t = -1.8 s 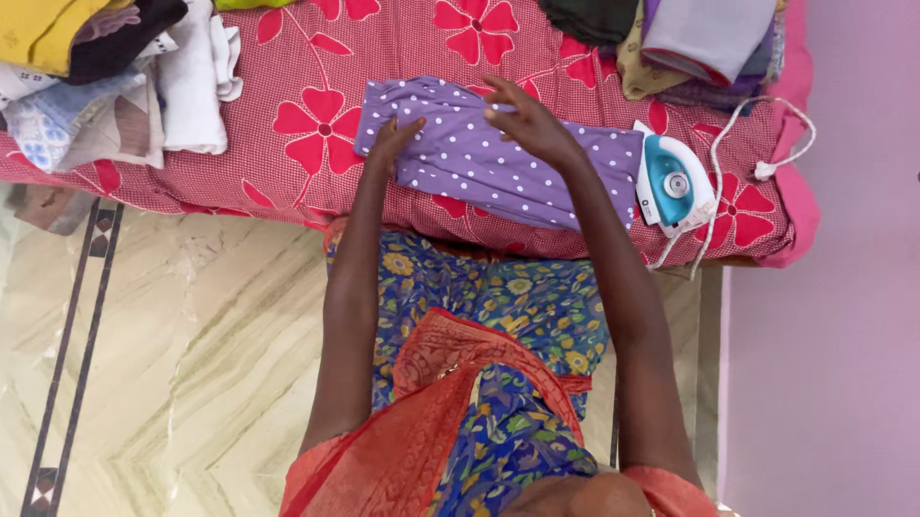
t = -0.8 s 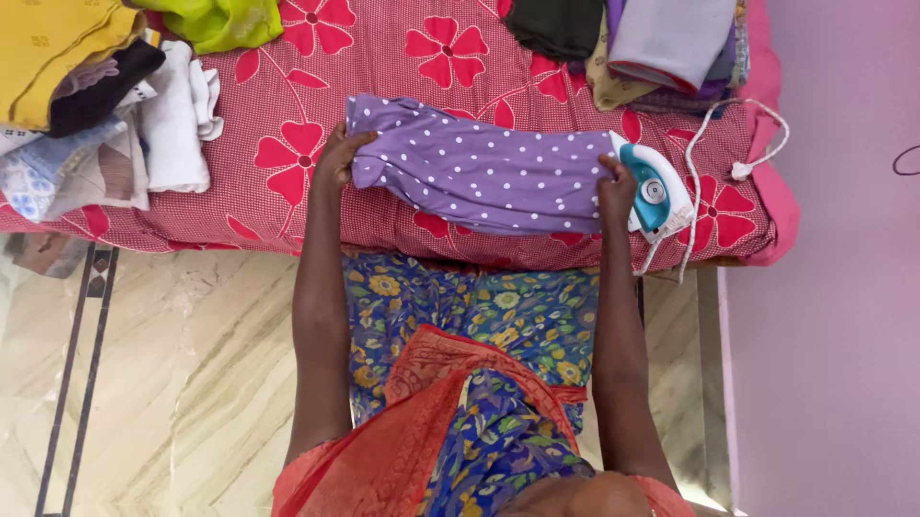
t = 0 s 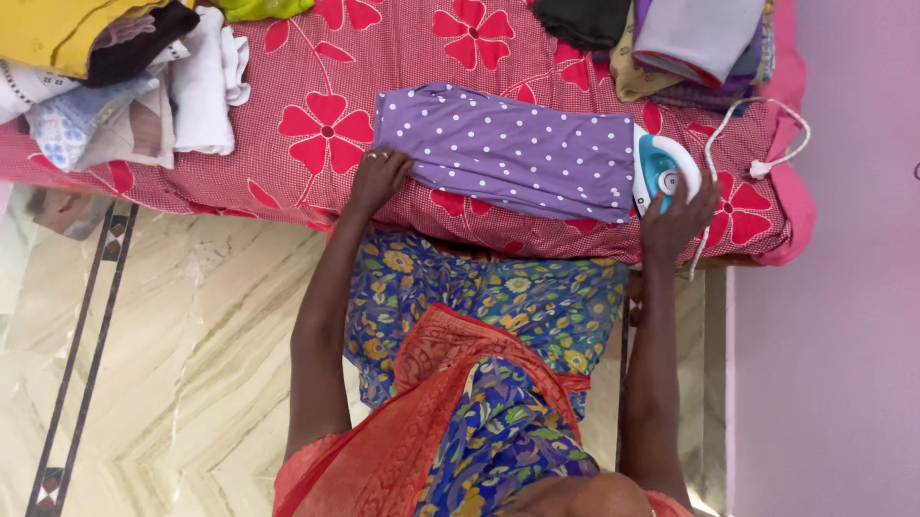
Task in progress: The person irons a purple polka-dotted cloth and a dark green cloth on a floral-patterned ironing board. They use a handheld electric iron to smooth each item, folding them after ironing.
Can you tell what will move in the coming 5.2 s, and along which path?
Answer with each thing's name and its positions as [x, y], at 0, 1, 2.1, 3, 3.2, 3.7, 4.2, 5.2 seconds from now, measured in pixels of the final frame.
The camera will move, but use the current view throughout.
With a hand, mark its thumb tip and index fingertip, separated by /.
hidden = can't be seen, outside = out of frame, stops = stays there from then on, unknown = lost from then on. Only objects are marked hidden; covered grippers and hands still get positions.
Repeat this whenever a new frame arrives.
white and teal electric iron: [666, 175] [677, 192] [611, 148] [609, 145] [627, 171] [466, 145] [512, 158] [449, 128]
left hand: [411, 170]/[408, 161] [487, 182]/[490, 175] [616, 210]/[613, 208] [427, 168]/[409, 136] [426, 159]/[407, 131] [394, 141]/[379, 117] [390, 143]/[377, 119] [423, 157]/[362, 115]
right hand: [660, 197]/[683, 177] [686, 194]/[701, 196] [622, 151]/[634, 135] [610, 153]/[625, 142] [634, 171]/[644, 166] [469, 147]/[483, 107] [519, 161]/[531, 126] [461, 139]/[458, 100]

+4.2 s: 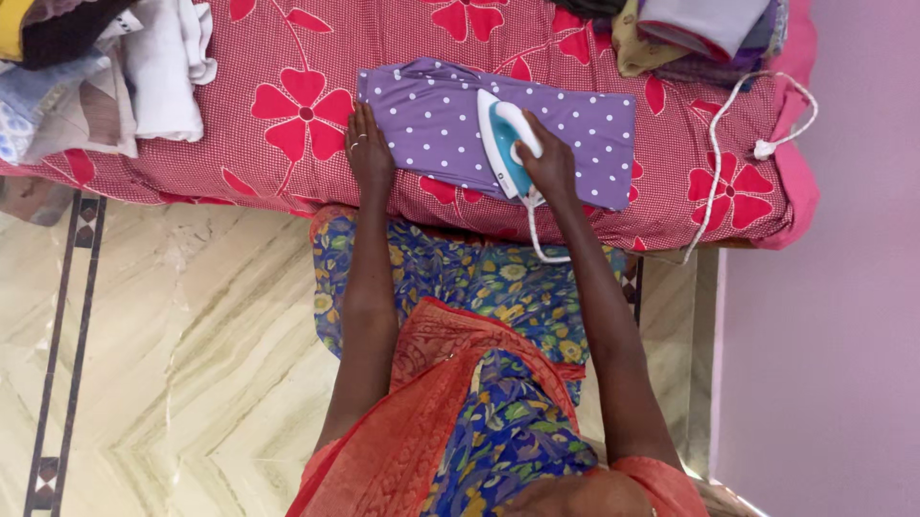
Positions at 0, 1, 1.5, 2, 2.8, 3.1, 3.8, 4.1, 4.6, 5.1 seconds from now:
white and teal electric iron: [509, 145] [443, 116] [465, 106] [618, 134] [471, 141] [499, 146] [602, 163] [657, 165] [449, 122] [479, 110]
left hand: [378, 128]/[363, 103] [414, 143]/[347, 99] [418, 150]/[379, 102] [419, 151]/[382, 105] [395, 137]/[385, 106] [394, 137]/[385, 106] [394, 139]/[385, 107] [395, 136]/[385, 105] [392, 128]/[345, 100] [402, 132]/[376, 100]
right hand: [516, 146]/[528, 108] [454, 126]/[450, 84] [471, 106]/[473, 67] [629, 133]/[649, 102] [478, 143]/[494, 105] [504, 151]/[520, 115] [615, 159]/[636, 130] [667, 154]/[701, 137] [466, 137]/[464, 94] [488, 113]/[494, 73]

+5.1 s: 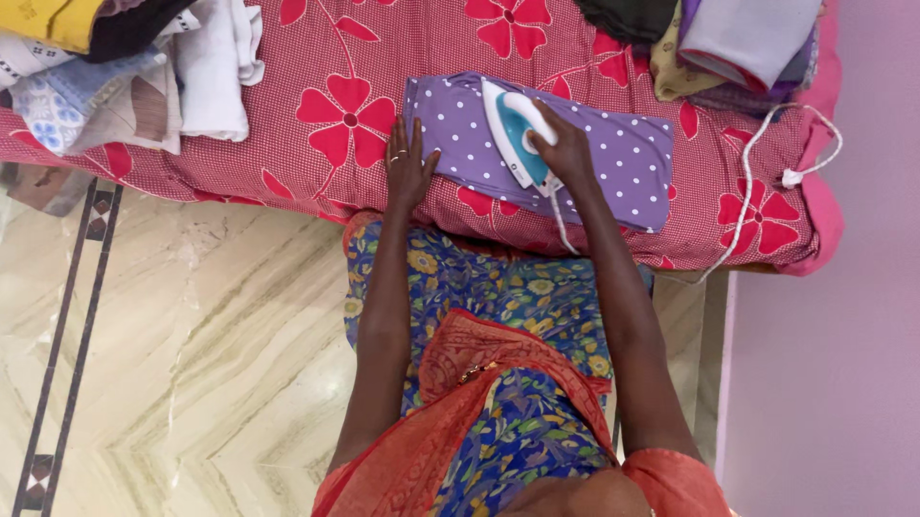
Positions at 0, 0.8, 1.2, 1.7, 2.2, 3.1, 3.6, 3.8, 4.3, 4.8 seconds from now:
purple polka-dotted cloth: [540, 151] [540, 151] [540, 151] [508, 117] [475, 129] [472, 132] [473, 136] [473, 137] [528, 158] [535, 165]
white and teal electric iron: [520, 134] [716, 210] [722, 210] [714, 202] [714, 201] [713, 202] [715, 195] [694, 160] [693, 164] [691, 170]
left hand: [438, 149]/[415, 117] [605, 229]/[619, 180] [617, 231]/[637, 188] [496, 124]/[509, 116] [395, 157]/[428, 132] [399, 130]/[397, 86] [509, 231]/[528, 200] [522, 216]/[532, 179] [622, 214]/[619, 183] [497, 148]/[468, 119]
right hand: [529, 136]/[538, 98] [727, 207]/[758, 186] [728, 212]/[760, 188] [724, 203]/[756, 181] [727, 200]/[757, 179] [726, 201]/[757, 181] [726, 194]/[755, 171] [703, 167]/[734, 141] [702, 161]/[735, 138] [699, 170]/[734, 146]

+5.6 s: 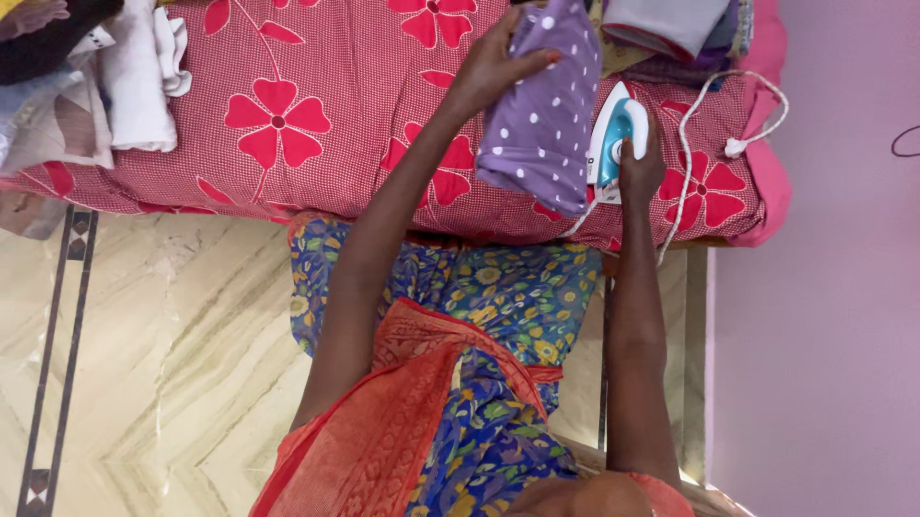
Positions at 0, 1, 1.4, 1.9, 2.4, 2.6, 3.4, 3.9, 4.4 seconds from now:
purple polka-dotted cloth: [539, 108] [504, 137] [501, 135] [502, 133] [501, 135] stops
white and teal electric iron: [617, 139] [623, 139] [623, 139] [623, 139] [623, 139] [623, 139] [623, 139] [629, 128] [825, 56]
left hand: [553, 60]/[536, 7] [439, 187]/[435, 158] [419, 184]/[419, 180] [468, 147]/[471, 125] [457, 139]/[466, 117] [531, 174]/[543, 155] [528, 191]/[536, 146] [455, 169]/[424, 128] [456, 170]/[426, 128]
right hand: [625, 142]/[653, 115] [463, 135]/[459, 112] [474, 138]/[460, 113] [528, 170]/[527, 162] [553, 198]/[553, 178] [547, 202]/[547, 182] [585, 180]/[596, 159] [635, 139]/[659, 122] [798, 125]/[823, 87]

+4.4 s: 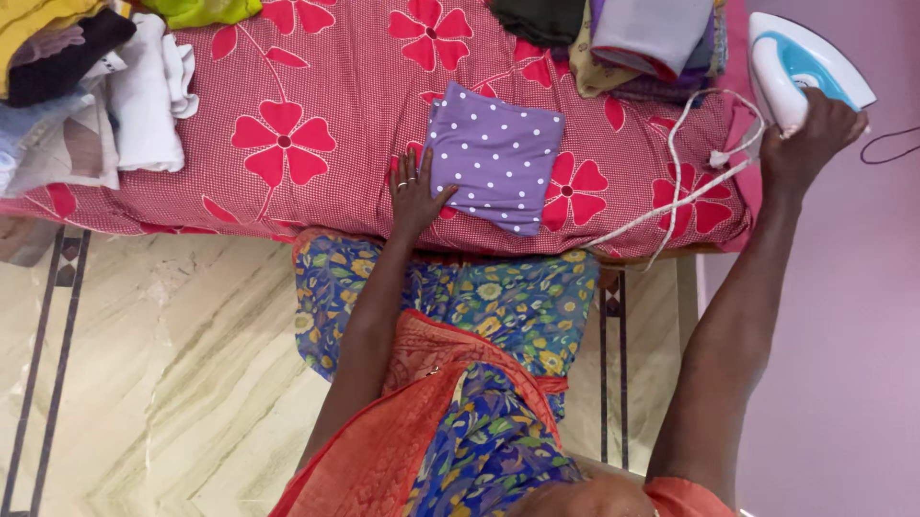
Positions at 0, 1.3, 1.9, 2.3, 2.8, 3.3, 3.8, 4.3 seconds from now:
white and teal electric iron: [802, 75] [867, 39] [494, 165] [494, 170] [511, 161] [480, 153] [468, 143] [522, 145]
right hand: [781, 140]/[802, 104] [883, 52]/outside [516, 154]/[530, 132] [492, 164]/[501, 137] [519, 151]/[529, 125] [486, 152]/[497, 123] [471, 128]/[479, 101] [528, 131]/[540, 110]

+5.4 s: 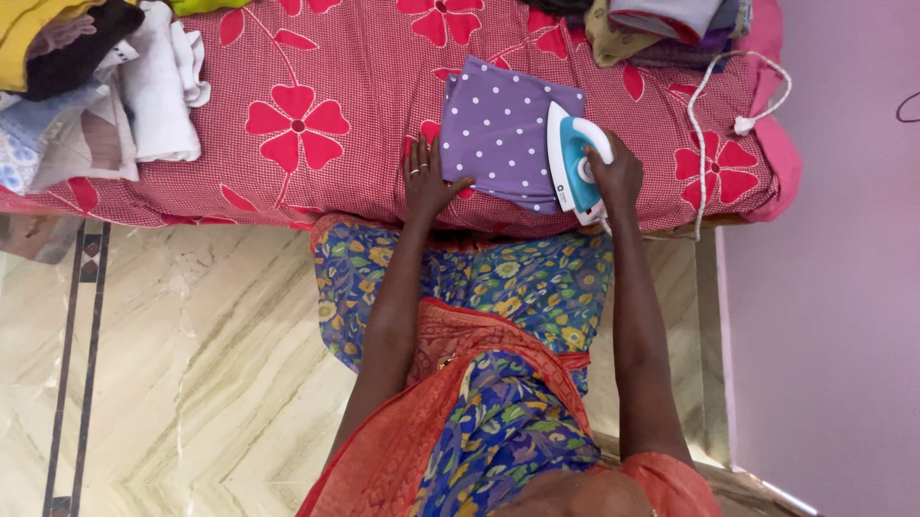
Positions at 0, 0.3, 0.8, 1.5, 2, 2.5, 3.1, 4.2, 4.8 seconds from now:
white and teal electric iron: [578, 161] [565, 173] [535, 115] [627, 165] [623, 162] [508, 139] stops
left hand: [474, 181]/[431, 135] [472, 183]/[430, 138] [470, 183]/[429, 140] [472, 181]/[429, 137] [470, 179]/[429, 136] [458, 168]/[429, 137] [460, 167]/[431, 136] [458, 169]/[428, 138] [519, 195]/[523, 168]
right hand: [585, 150]/[605, 130] [580, 176]/[587, 139] [539, 105]/[544, 70] [653, 179]/[666, 154] [656, 174]/[655, 144] [518, 147]/[536, 105] [534, 162]/[540, 142] [527, 144]/[548, 133] [537, 146]/[549, 126]

